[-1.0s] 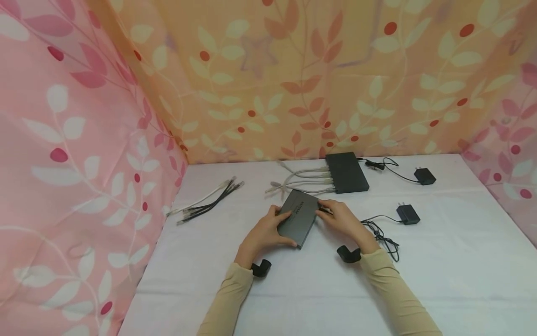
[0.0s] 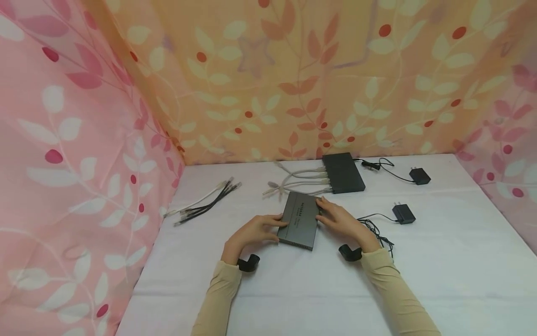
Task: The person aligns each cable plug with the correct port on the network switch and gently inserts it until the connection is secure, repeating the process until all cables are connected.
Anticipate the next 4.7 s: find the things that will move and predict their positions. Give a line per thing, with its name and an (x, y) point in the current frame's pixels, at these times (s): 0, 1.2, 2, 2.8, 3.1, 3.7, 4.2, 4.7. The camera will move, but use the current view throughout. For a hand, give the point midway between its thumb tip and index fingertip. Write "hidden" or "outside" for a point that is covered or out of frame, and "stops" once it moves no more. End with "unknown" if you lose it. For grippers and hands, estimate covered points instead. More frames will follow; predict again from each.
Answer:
gray network switch: (300, 220) (309, 221) (318, 218) (315, 217) (315, 216) (315, 217) (315, 218) hidden
left hand: (283, 234) (295, 237) (313, 236) (312, 231) (302, 223) (240, 191) (236, 187) (234, 188)
right hand: (317, 209) (316, 209) (319, 208) (315, 230) stops

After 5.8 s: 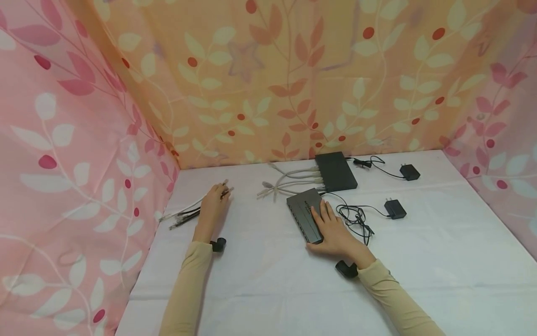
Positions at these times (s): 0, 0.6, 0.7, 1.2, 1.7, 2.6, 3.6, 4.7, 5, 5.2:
short black ethernet cable: (201, 213) (209, 220) (212, 222) (229, 230) (243, 238) (261, 245) (265, 252) stops
left hand: (227, 192) (236, 203) (238, 206) (257, 218) (273, 228) (293, 244) (300, 247) stops

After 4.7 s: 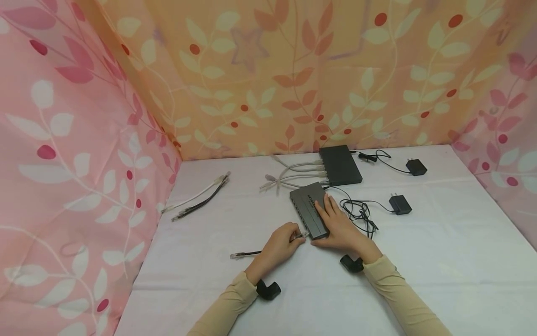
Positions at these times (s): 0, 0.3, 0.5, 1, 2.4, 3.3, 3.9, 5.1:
left hand: (302, 241) (302, 241) (302, 241) (302, 240) (305, 237) (234, 189) (210, 176) (212, 182)

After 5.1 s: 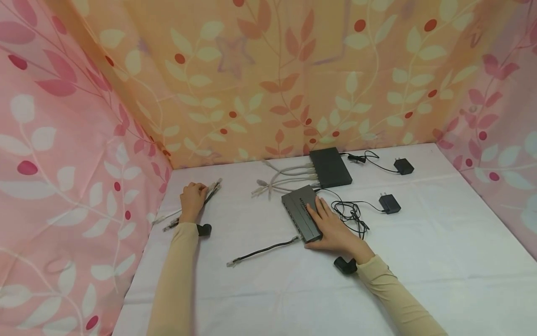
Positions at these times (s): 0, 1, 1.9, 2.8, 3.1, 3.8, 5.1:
short white ethernet cable: (187, 204) (185, 200) (200, 203) (224, 206) (230, 207) (235, 213) (253, 239)
left hand: (204, 189) (205, 179) (229, 184) (252, 194) (258, 195) (266, 205) (285, 227)

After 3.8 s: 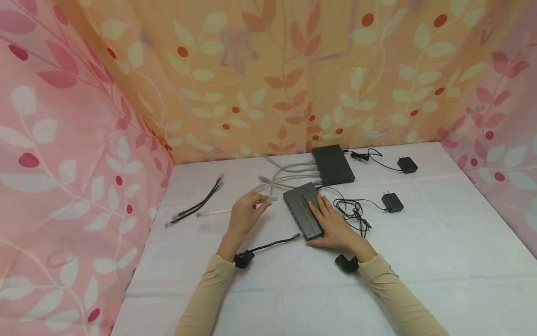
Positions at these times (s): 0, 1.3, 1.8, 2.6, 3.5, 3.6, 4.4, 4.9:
short white ethernet cable: (237, 210) (255, 236) (258, 240) stops
left hand: (268, 202) (287, 224) (291, 227) (293, 227) stops

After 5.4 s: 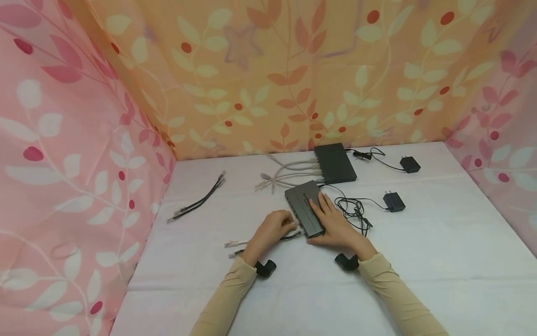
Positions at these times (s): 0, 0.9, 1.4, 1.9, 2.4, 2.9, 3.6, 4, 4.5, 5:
left hand: (294, 227) (295, 226) (294, 227) (291, 227) (292, 226) (294, 226) (258, 202) (236, 190) (218, 180) (214, 180)

